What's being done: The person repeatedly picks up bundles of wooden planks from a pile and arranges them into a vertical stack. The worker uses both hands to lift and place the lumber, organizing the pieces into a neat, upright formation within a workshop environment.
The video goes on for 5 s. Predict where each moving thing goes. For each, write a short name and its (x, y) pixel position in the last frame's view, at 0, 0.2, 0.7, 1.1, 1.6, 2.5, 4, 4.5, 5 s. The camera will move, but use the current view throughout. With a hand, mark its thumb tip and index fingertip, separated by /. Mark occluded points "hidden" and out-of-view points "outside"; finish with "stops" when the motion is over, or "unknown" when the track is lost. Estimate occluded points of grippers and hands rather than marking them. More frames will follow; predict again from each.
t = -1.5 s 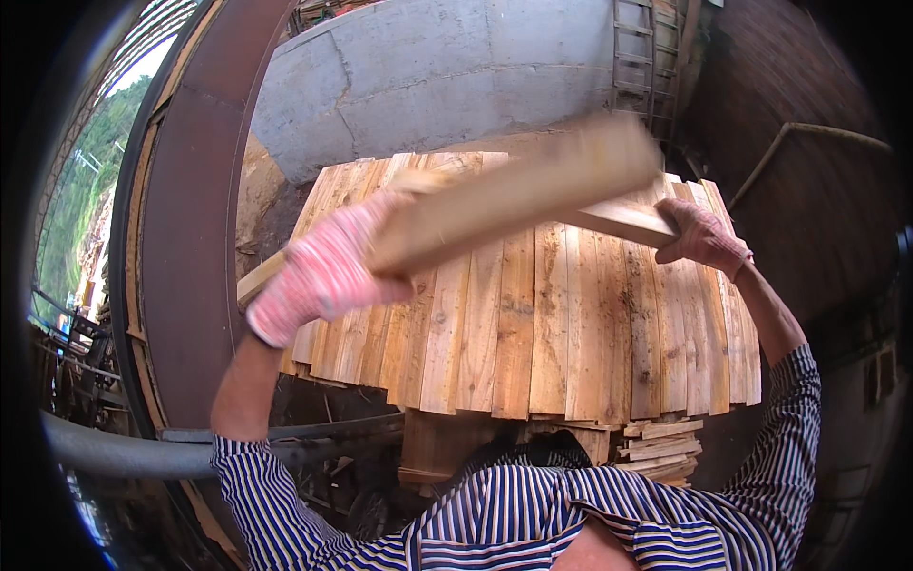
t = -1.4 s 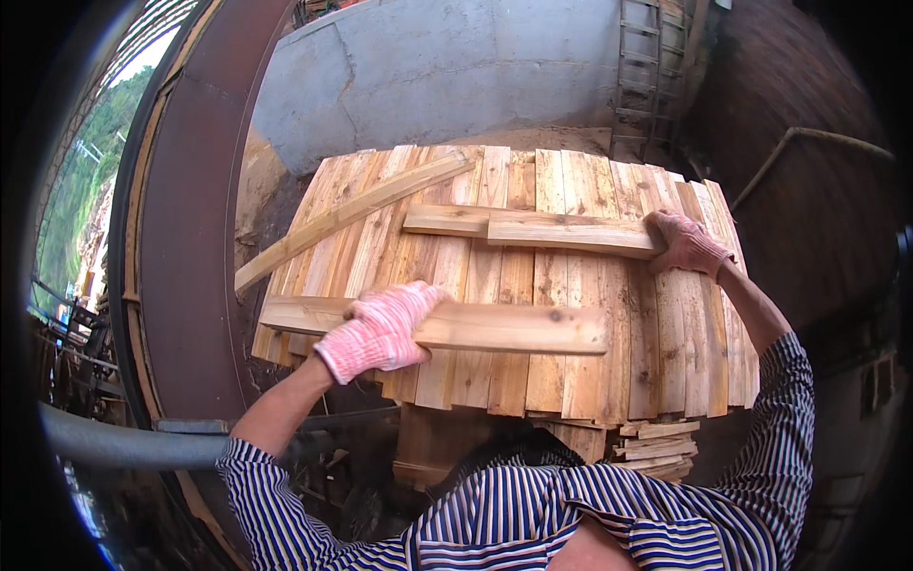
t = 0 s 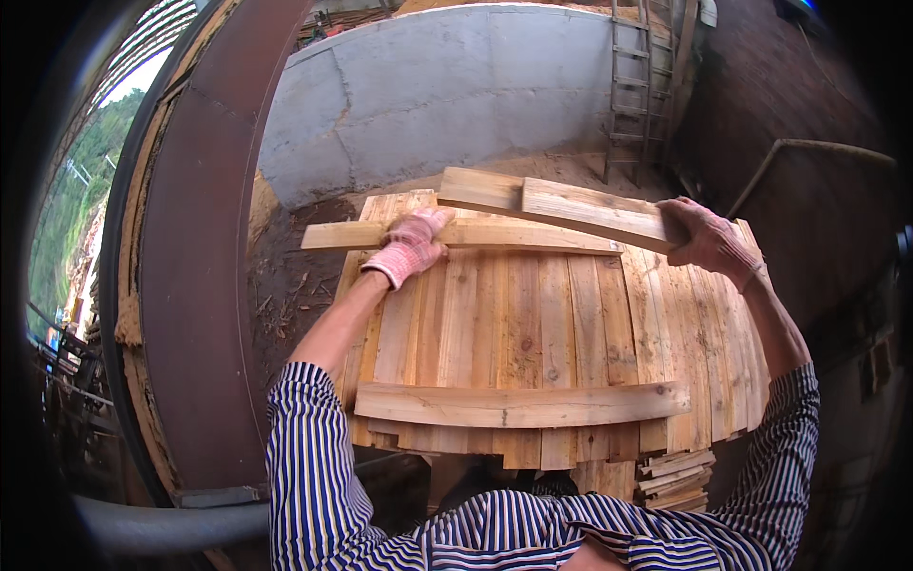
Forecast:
long narrow wooden plank: (464, 236) (469, 250) (457, 255) (463, 237) (516, 213) stops
wide wooden plank: (521, 407) (521, 407) (521, 407) (521, 407) (521, 407) (521, 407) (475, 374) (480, 394) (486, 407)
pair of pale wooden planks: (564, 207) (507, 208) (455, 240) (463, 222) (514, 197) (527, 193) stops
rectangular metal tube: (225, 497) (225, 497) (225, 497) (225, 497) (225, 497) (225, 497) (238, 428) (211, 363) (297, 364)
left hand: (450, 251)/(453, 213) (463, 266)/(468, 228) (342, 284)/(328, 227) (338, 257)/(340, 218) (400, 227)/(407, 193) (315, 437)/(304, 401) (273, 430)/(263, 419) (301, 369)/(295, 367) (382, 389)/(356, 355)
right hand: (681, 265)/(668, 215) (598, 241)/(581, 199) (519, 262)/(498, 219) (525, 243)/(501, 205) (564, 229)/(558, 186) (528, 441)/(499, 362) (490, 411)/(457, 365) (473, 427)/(459, 373) (468, 434)/(452, 378)

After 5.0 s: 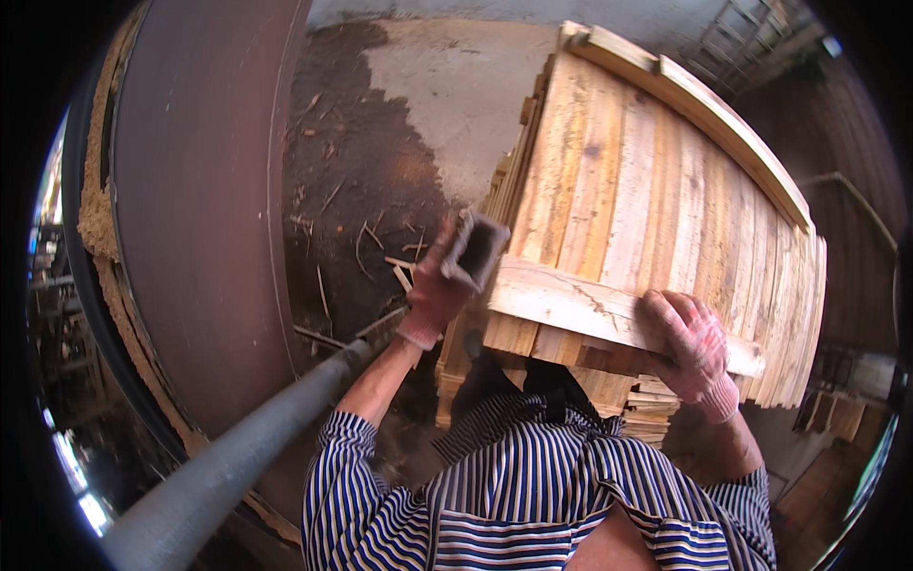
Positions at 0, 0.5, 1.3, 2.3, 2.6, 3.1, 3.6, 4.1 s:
pair of pale wooden planks: (702, 103) (702, 103) (702, 103) (702, 103) (702, 103) (691, 101) (716, 157) (508, 180)
rectangular metal tube: (471, 257) (445, 239) (440, 232) (475, 247) (435, 250) (423, 249) (419, 255) (445, 259)
left hand: (482, 267)/(456, 217) (419, 226)/(456, 215) (407, 221)/(452, 215) (476, 297)/(487, 188) (438, 312)/(426, 158) (442, 307)/(408, 176) (438, 304)/(429, 207) (449, 299)/(464, 189)
right hand: (641, 362)/(651, 296) (637, 350)/(648, 287) (636, 351)/(639, 290) (619, 338)/(643, 276) (621, 339)/(649, 270) (733, 146)/(727, 108) (699, 150)/(698, 84) (522, 112)/(561, 80)

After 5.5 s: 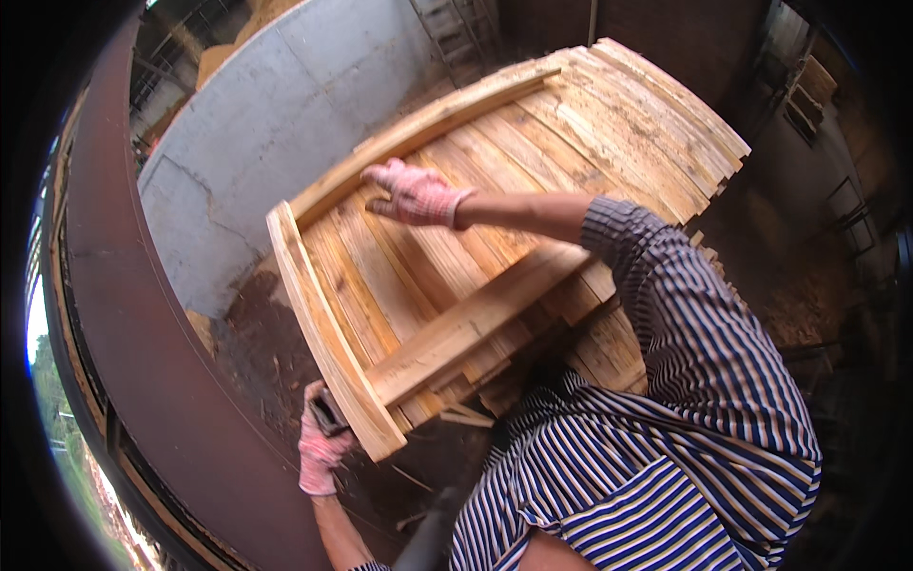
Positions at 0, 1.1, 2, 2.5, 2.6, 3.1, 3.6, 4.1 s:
wide wooden plank: (492, 311) (495, 294) (515, 276) (534, 304) (530, 308) (513, 307) stops
pair of pale wooden planks: (325, 335) (325, 335) (325, 335) (325, 335) (325, 335) (326, 329) (327, 330) (340, 321)
rectangular metal tube: (330, 414) (323, 411) (371, 358) (331, 372) (338, 373) (321, 385) (312, 390) (296, 388)
left hand: (364, 422)/(330, 382) (355, 429)/(315, 387) (393, 397)/(364, 356) (310, 376)/(330, 355) (325, 377)/(346, 359) (359, 411)/(353, 385) (329, 420)/(325, 415) (326, 411)/(304, 391)
right hand: (368, 210)/(369, 178) (509, 328)/(462, 279) (540, 302)/(488, 257) (533, 335)/(485, 274) (531, 339)/(483, 274) (334, 323)/(343, 317) (334, 332)/(338, 314) (385, 329)/(365, 282)

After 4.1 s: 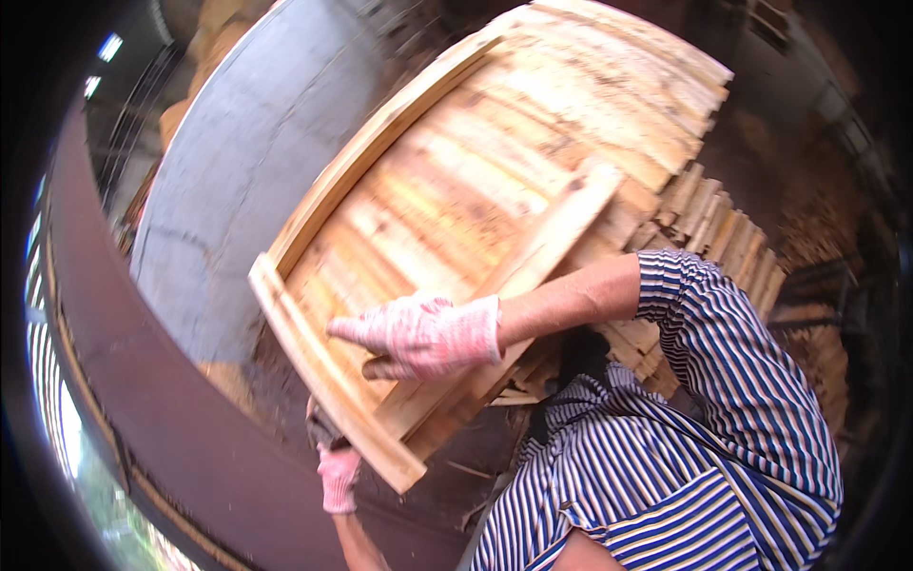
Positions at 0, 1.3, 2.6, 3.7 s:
wide wooden plank: (514, 285) (472, 320) hidden hidden
left hand: (358, 443)/(334, 428) (261, 478)/(219, 447) (726, 227)/(711, 220) (639, 197)/(630, 187)
right hand: (373, 376)/(343, 332) (436, 406)/(414, 391) (734, 232)/(735, 227) (709, 258)/(711, 259)

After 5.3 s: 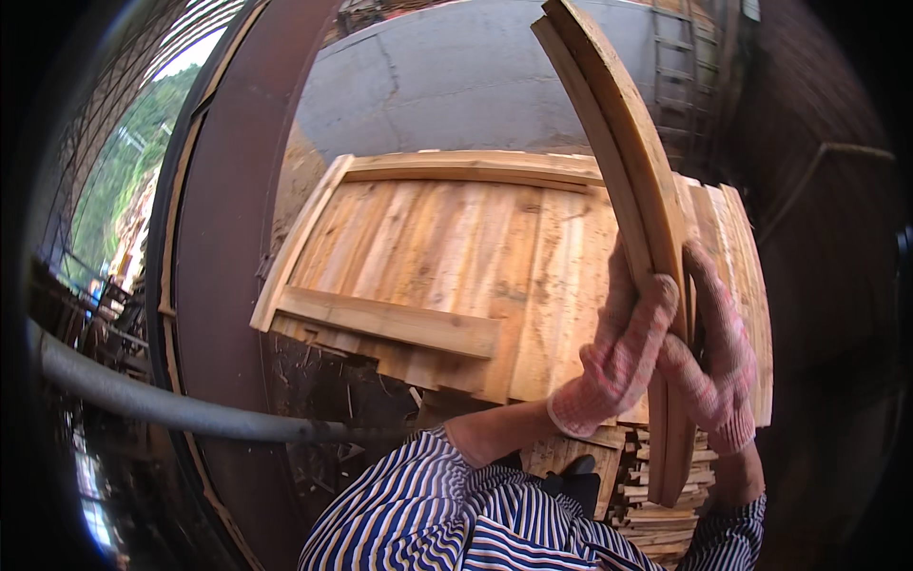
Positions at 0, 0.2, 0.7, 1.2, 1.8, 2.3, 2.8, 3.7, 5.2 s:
rectangular metal tube: (264, 271) (264, 271) (264, 271) (264, 271) (277, 261) (295, 264) (280, 264) stops
slim pale wooden plank: (616, 228) (461, 251) (402, 248) (395, 232) stops
golden-brown wooden plank: (659, 228) (533, 235) (488, 227) (323, 235) (309, 254) (317, 254) (315, 255) (302, 260) (305, 261)
left hand: (665, 308)/(647, 247) (495, 206)/(498, 168) (418, 185)/(439, 197) (257, 226)/(270, 221) (270, 235)/(294, 227) (295, 245)/(309, 230) (283, 248)/(295, 231) (290, 279)/(298, 250) (275, 276)/(293, 250)
right hand: (670, 354)/(699, 260) (510, 220)/(531, 163) (446, 179)/(468, 153) (293, 198)/(330, 165) (296, 227)/(322, 200) (301, 223)/(328, 200) (303, 227)/(326, 202) (295, 225)/(312, 200) (298, 223)/(333, 206)

